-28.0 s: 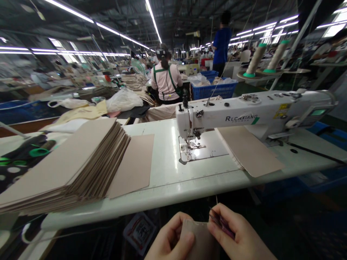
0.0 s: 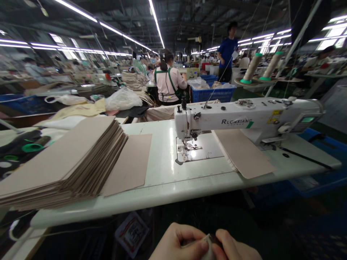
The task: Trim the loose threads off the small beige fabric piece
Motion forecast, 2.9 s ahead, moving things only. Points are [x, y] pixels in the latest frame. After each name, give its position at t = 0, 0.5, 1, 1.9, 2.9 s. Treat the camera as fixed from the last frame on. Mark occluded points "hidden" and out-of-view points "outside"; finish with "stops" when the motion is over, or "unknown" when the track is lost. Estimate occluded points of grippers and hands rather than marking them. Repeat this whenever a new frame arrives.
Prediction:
small beige fabric piece: [207, 249] [203, 236] [197, 221] [192, 232] [194, 229]
thread snips: hidden hidden [224, 213] [211, 217] [213, 218]

